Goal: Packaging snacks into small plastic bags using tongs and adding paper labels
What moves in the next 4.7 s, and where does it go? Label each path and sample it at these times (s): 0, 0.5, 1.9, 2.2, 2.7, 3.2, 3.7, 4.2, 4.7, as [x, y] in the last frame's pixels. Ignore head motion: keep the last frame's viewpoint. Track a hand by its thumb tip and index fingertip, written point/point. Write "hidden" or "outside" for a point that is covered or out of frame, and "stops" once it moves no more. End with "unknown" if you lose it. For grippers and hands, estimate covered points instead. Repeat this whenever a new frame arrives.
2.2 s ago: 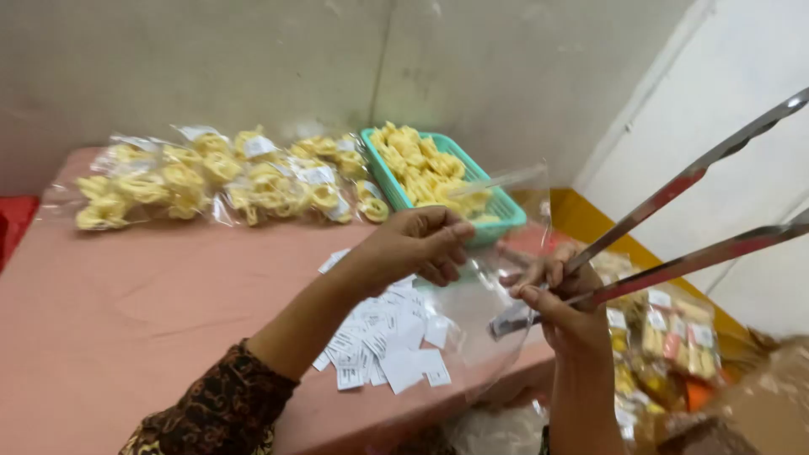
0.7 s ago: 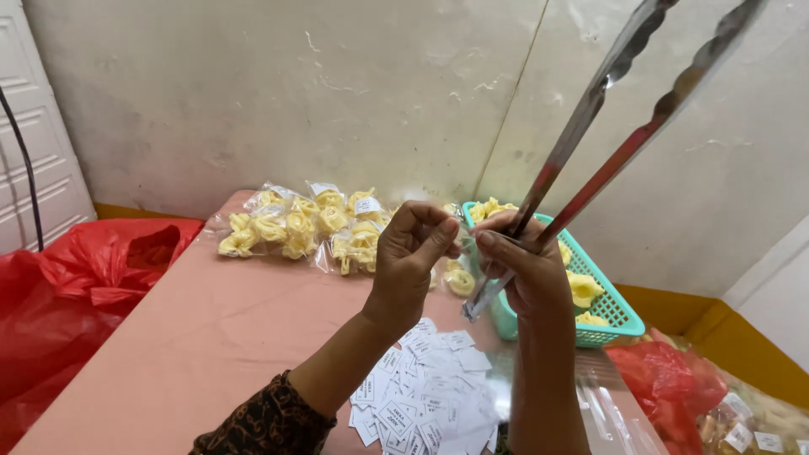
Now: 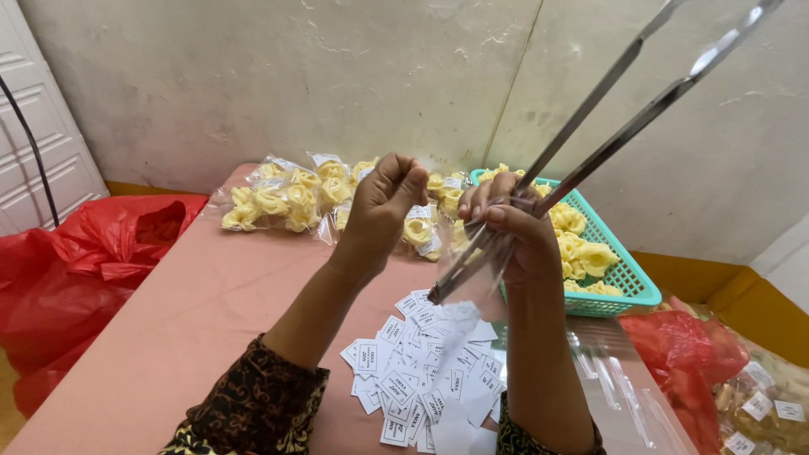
metal tongs: [594, 139] [544, 141] [584, 161] [552, 150] [537, 145] [454, 149] [395, 173] [406, 194] [387, 203]
small clear plastic bag: [453, 284] [440, 291] [452, 284] [463, 286] [410, 271] [369, 261] [420, 237] [423, 239] [414, 240]
left hand: [421, 167]/[425, 182] [452, 195]/[447, 193] [424, 168]/[424, 175] [425, 176]/[428, 184] [426, 173]/[430, 183] [436, 198]/[446, 198] [466, 273]/[482, 229] [449, 216]/[460, 213] [427, 195]/[439, 201]
right hand: [486, 212]/[501, 212] [454, 212]/[466, 208] [480, 236]/[456, 207] [453, 219]/[455, 203] [456, 229]/[445, 226] [423, 244]/[417, 235] [444, 236]/[446, 214] [454, 239]/[453, 212] [427, 225]/[437, 202]

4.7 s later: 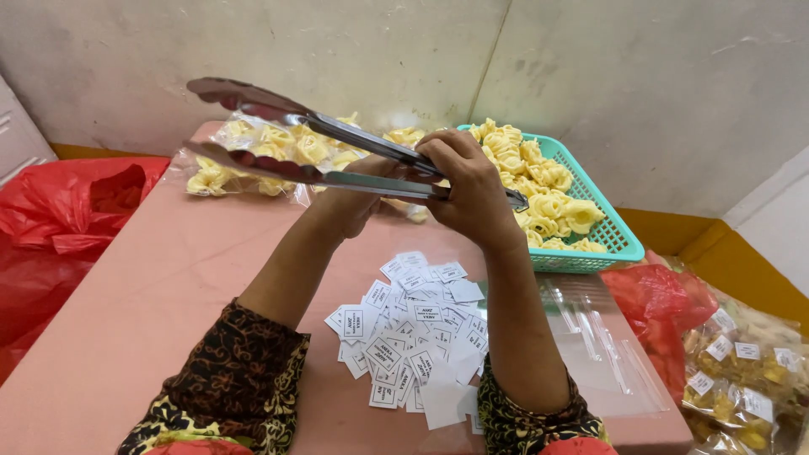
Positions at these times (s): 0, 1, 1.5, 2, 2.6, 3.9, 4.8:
metal tongs: [360, 162] [353, 192] [315, 187] [308, 222] [438, 144] [510, 122] [555, 127]
small clear plastic bag: [392, 202] [390, 186] [389, 166] [391, 196] [409, 207] [439, 193] [434, 192]
left hand: [406, 152]/[419, 159] [397, 136]/[395, 158] [387, 149]/[416, 141] [402, 166]/[428, 164] [421, 226]/[437, 195] [435, 197]/[430, 203] [411, 199]/[399, 201]
right hand: [405, 185]/[416, 160] [404, 162]/[403, 167] [387, 219]/[397, 205] [377, 236]/[389, 229] [428, 211]/[432, 208] [479, 194]/[482, 190] [501, 179]/[505, 169]

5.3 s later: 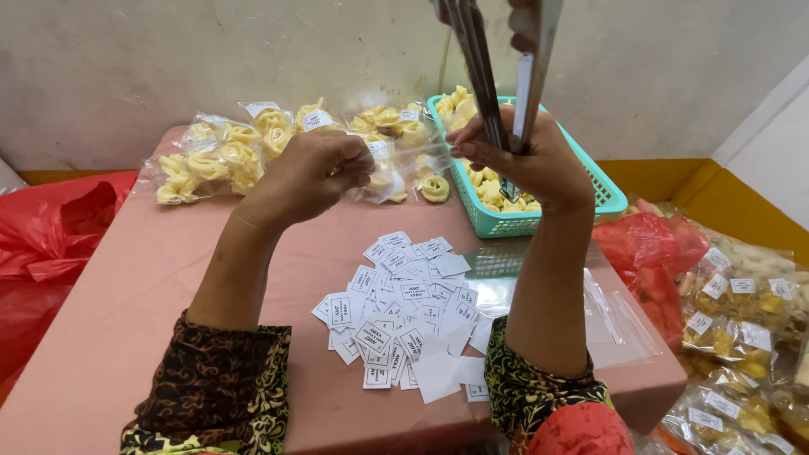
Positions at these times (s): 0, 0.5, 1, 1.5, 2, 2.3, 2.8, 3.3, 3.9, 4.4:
metal tongs: [508, 88] [457, 114] [638, 34] [700, 199] [709, 198] [707, 155] [643, 181] [603, 205] [630, 225] [650, 222]
small clear plastic bag: [392, 164] [361, 218] [362, 191] [316, 172] [331, 177] [325, 176] [355, 181] [358, 182] [362, 191] [373, 211]
large curly yellow snack: [564, 172] [564, 172] [564, 172] [564, 172] [555, 174] [538, 91] [464, 2] [431, 83] [401, 131] [416, 183]
left hand: [370, 178]/[353, 175] [392, 200]/[426, 150] [379, 211]/[404, 145] [329, 187]/[348, 109] [347, 208]/[374, 130] [342, 204]/[371, 125] [365, 213]/[405, 118] [365, 197]/[399, 112] [378, 160]/[414, 148] [397, 213]/[443, 162]
right hand: [456, 149]/[459, 138] [433, 189]/[432, 175] [605, 40]/[578, 50] [639, 208]/[663, 174] [673, 201]/[679, 190] [698, 175]/[706, 129] [643, 206]/[687, 172] [623, 220]/[647, 195] [679, 282]/[669, 192] [692, 272]/[672, 202]

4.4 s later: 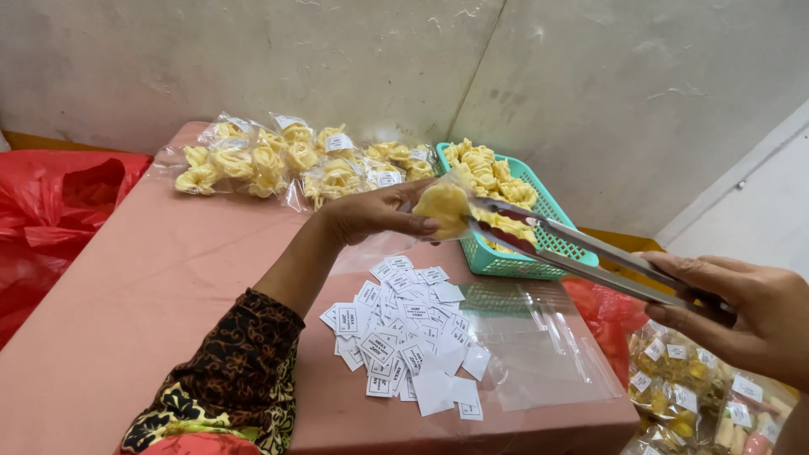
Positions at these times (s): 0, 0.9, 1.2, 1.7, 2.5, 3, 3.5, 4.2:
metal tongs: [626, 272] [614, 277] [607, 288] [577, 297] [591, 298] [566, 297] [572, 290] [698, 295]
small clear plastic bag: [404, 227] [403, 238] [415, 258] [424, 278] [436, 280] [435, 268] [441, 262] [415, 207]
large curly yellow snack: [442, 210] [420, 225] [420, 258] [372, 294] [386, 290] [368, 246] [390, 258] [399, 238]
left hand: [433, 231]/[467, 197] [441, 182]/[471, 178] [461, 216]/[497, 209] [496, 250]/[535, 237] [489, 249]/[527, 237] [502, 252]/[540, 235] [381, 282]/[393, 212] [399, 254]/[413, 220]
right hand: [655, 315]/[643, 258] [640, 319]/[630, 254] [643, 325]/[617, 267] [591, 324]/[564, 275] [614, 324]/[579, 271] [531, 310]/[518, 270] [529, 295]/[521, 269] [663, 291]/[669, 266]

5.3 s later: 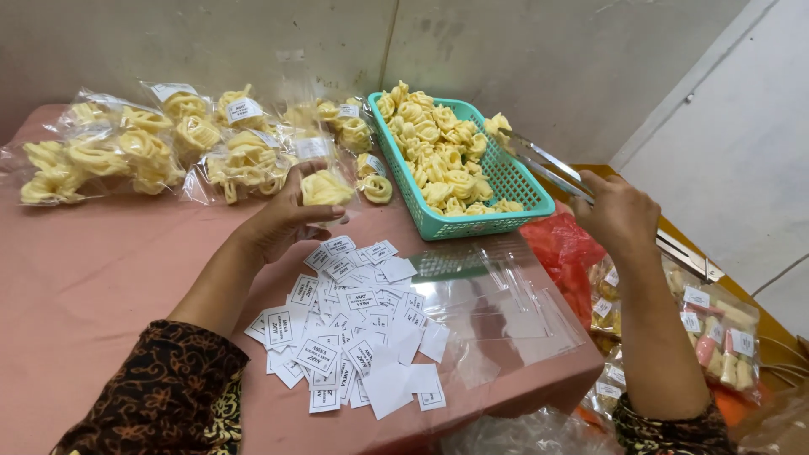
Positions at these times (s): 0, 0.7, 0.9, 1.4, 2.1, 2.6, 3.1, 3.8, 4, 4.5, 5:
metal tongs: [600, 202] [590, 162] [568, 147] [603, 164] [560, 210] [587, 216] [578, 212] [620, 195] [613, 259] [585, 396] [519, 371]
small clear plastic bag: [313, 145] [339, 170] [337, 167] [354, 175] [369, 178] [373, 176] [389, 194] [385, 189] [339, 157] [339, 180] [338, 180]
large curly yellow snack: [325, 191] [330, 211] [330, 210] [332, 213] [342, 219] [341, 216] [349, 222] [345, 221] [316, 196] stops
small curly yellow snack: [498, 129] [474, 151] [471, 149] [457, 104] [402, 125] [402, 146] [372, 199] [363, 204] [336, 181] stops
left hand: [346, 214]/[324, 167] [351, 230]/[329, 185] [350, 230]/[328, 181] [349, 232]/[330, 184] [358, 240]/[344, 189] [359, 240]/[342, 190] [360, 246]/[351, 195] [362, 238]/[346, 199] [340, 212]/[313, 186] stops
right hand: [579, 202]/[580, 178] [562, 170]/[537, 146] [527, 160]/[520, 139] [590, 175]/[590, 140] [549, 233]/[551, 189] [572, 227]/[570, 184] [537, 226]/[519, 190] [637, 237]/[634, 160] [640, 300]/[628, 239] [599, 428]/[584, 375] [532, 386]/[518, 351]

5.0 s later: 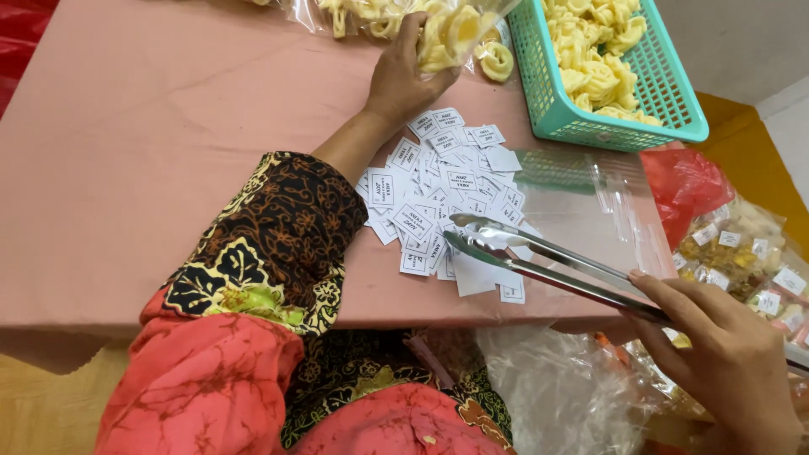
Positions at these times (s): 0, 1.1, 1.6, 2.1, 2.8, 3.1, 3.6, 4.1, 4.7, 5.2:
metal tongs: [626, 293] [582, 236] [571, 236] [555, 235] [745, 218] [792, 234] [773, 220] [768, 198] [750, 181] outside
small clear plastic bag: [470, 25] [469, 22] [473, 19] [478, 11] [508, 27] [532, 58] [532, 89] [539, 102] [542, 99] [540, 62]
large curly yellow snack: [437, 43] [430, 41] [433, 42] [433, 40] [450, 55] [468, 74] [472, 83] [481, 91] [480, 95] [478, 73]
small curly yellow snack: [466, 29] [461, 26] [463, 26] [465, 27] [485, 54] [494, 68] [496, 86] [501, 97] [503, 99] [502, 71]
white paper label: hidden hidden hidden [398, 237] [602, 90] [628, 67] [589, 98] [554, 92] [521, 84] hidden
left hand: [460, 67]/[435, 24] [454, 70]/[428, 23] [454, 70]/[430, 20] [456, 70]/[431, 20] [462, 86]/[451, 31] [474, 105]/[477, 44] [470, 110]/[486, 51] [476, 122]/[499, 62] [479, 125]/[500, 61] [485, 107]/[492, 45]
right hand: [634, 311]/[636, 274] [599, 231]/[590, 228] [586, 230]/[573, 227] [570, 231]/[559, 225] [756, 278]/[796, 225] [787, 276]/outside [780, 262]/[803, 214] [759, 208]/[759, 164] [733, 183]/[714, 144] outside

